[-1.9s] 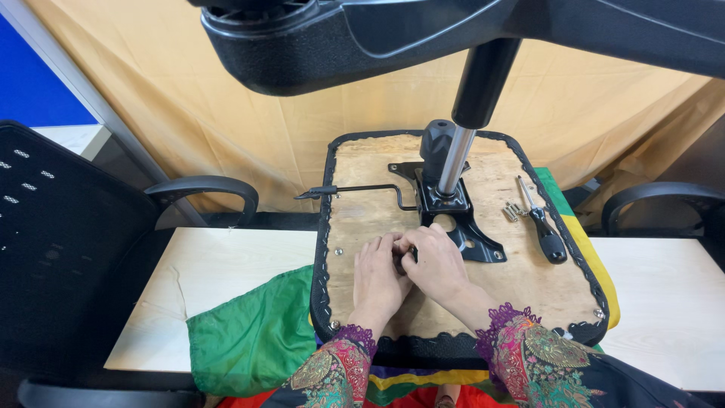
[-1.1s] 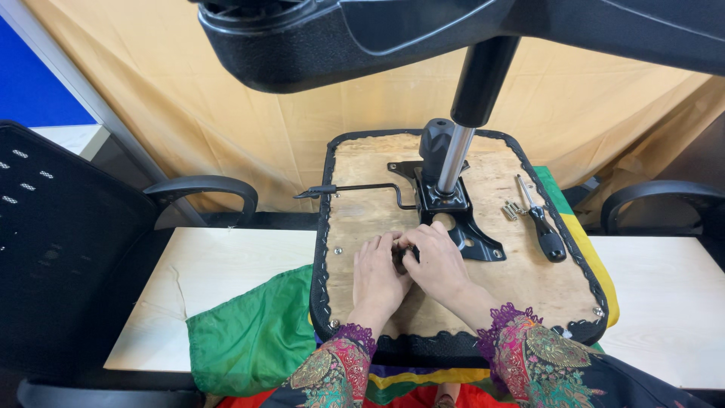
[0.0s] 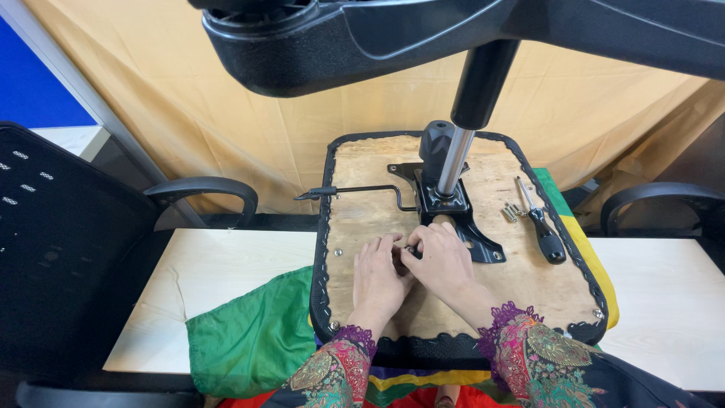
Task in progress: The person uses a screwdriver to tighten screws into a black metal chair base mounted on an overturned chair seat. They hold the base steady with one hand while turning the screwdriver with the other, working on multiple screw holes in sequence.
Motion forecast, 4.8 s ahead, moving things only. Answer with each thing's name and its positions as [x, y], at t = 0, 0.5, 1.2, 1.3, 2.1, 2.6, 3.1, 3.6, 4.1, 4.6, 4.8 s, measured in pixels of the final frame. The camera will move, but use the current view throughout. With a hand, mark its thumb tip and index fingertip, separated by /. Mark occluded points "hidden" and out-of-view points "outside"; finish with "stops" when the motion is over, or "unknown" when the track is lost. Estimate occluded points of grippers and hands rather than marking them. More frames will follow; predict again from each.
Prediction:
metal bolt: [408, 248] [405, 251] [403, 250] [403, 250] [403, 248] [419, 242] [435, 235] [451, 228] [473, 222] [496, 215] [506, 212]
right hand: [405, 254]/[415, 250] [409, 256]/[404, 248] [406, 254]/[406, 248] [407, 254]/[405, 246] [404, 252]/[411, 241] [404, 253]/[408, 247] [401, 259]/[407, 251] [451, 233]/[453, 224] [494, 210]/[492, 200] [499, 217]/[497, 212] [516, 204]/[519, 203]

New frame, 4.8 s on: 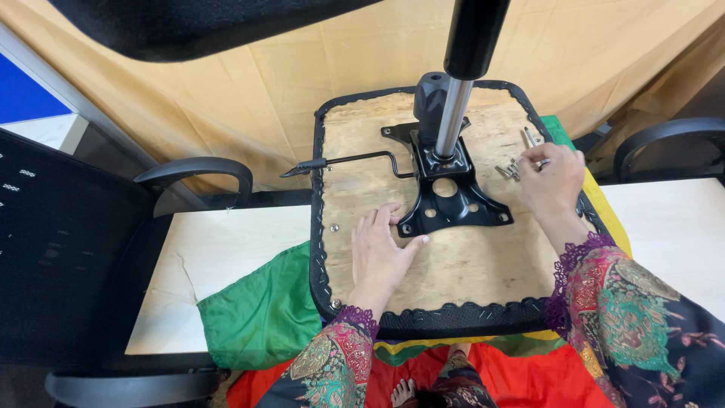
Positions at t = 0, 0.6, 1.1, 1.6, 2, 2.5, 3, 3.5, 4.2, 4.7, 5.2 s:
black-handled screwdriver: [538, 153] [550, 174] [589, 159] [657, 154] [677, 153] [674, 153] [684, 146] [718, 133] outside outside hidden
right hand: [522, 161]/[526, 160] [542, 194]/[563, 178] [576, 171]/[606, 163] [645, 129]/[676, 127] [664, 123]/[696, 122] [655, 126]/[690, 116] [625, 124]/[677, 94] [623, 121]/[657, 75] [629, 115]/[654, 68] [639, 102]/[644, 76] [626, 98]/[628, 86]

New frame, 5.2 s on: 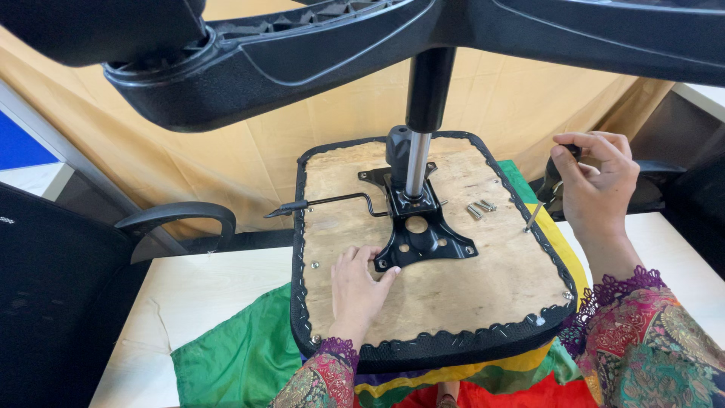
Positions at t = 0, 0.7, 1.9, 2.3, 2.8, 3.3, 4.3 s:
right hand: [556, 149]/[556, 140] [575, 147]/[568, 144] [566, 152]/[570, 152] [573, 157]/[563, 151] [567, 161]/[560, 147] [560, 158]/[557, 152] [562, 159]/[571, 155]

